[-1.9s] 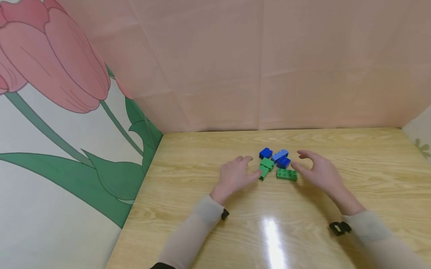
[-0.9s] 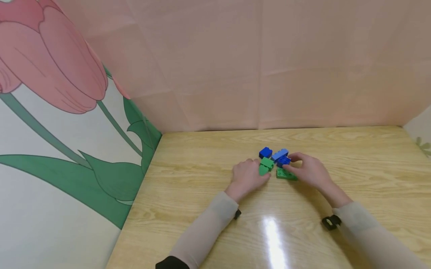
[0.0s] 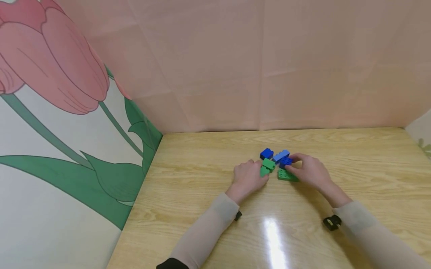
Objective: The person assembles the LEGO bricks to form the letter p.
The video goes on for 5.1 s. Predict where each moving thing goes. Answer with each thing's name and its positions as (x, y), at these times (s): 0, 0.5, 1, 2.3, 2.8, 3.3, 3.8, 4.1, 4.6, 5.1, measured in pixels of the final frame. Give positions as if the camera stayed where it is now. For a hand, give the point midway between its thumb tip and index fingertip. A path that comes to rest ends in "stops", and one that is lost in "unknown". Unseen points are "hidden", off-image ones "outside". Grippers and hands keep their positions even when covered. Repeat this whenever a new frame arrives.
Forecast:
small green square brick: (265, 171) (263, 172) (262, 172) (266, 178) (266, 178) (266, 179) (267, 182) stops
small dark blue square brick: (286, 162) (289, 161) (291, 161) (284, 166) (278, 169) (272, 172) (269, 174) stops
left hand: (273, 171) (273, 169) (273, 171) (272, 180) stops
right hand: (296, 163) (299, 160) (301, 160) (294, 165) (287, 168) (281, 170) (278, 173) stops

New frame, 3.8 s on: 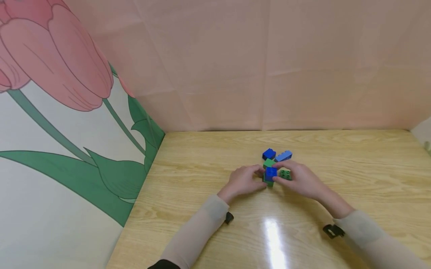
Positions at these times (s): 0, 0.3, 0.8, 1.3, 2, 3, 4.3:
right hand: (280, 173) (280, 173) (280, 173) (278, 173) (276, 173) (278, 175) (304, 177)

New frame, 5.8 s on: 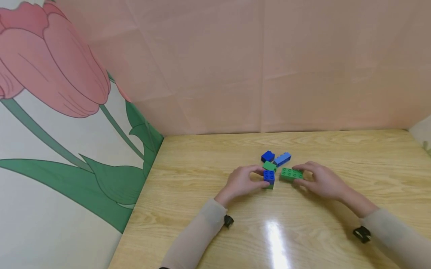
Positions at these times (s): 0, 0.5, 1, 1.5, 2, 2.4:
long green brick: (292, 174) (294, 173) (291, 169) (287, 161) (281, 164) (278, 168)
right hand: (302, 175) (302, 172) (301, 168) (298, 161) (292, 164) (289, 169)

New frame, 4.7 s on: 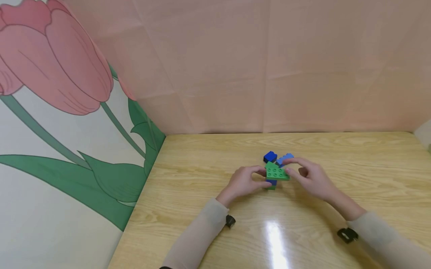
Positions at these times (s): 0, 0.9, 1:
right hand: (292, 168) (290, 158) (289, 157)

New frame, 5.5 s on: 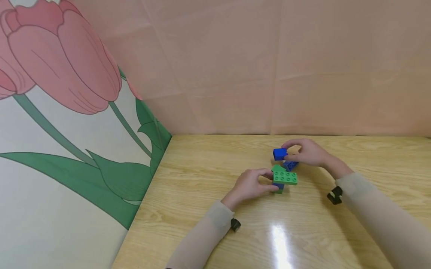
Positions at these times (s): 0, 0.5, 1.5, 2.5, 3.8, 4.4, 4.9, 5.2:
small dark blue square brick: (280, 154) (288, 155) (294, 167) (281, 175) stops
right hand: (291, 154) (299, 153) (304, 167) (286, 176) (284, 178) (283, 177) (284, 178) (289, 166)

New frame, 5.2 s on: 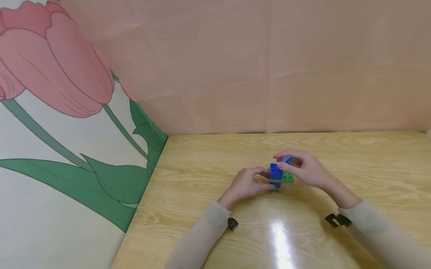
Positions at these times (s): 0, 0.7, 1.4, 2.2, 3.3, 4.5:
small green square brick: hidden hidden hidden (276, 161) (290, 158) (304, 170)
right hand: (285, 163) (288, 163) (285, 167) (283, 163) (295, 157) (310, 170)

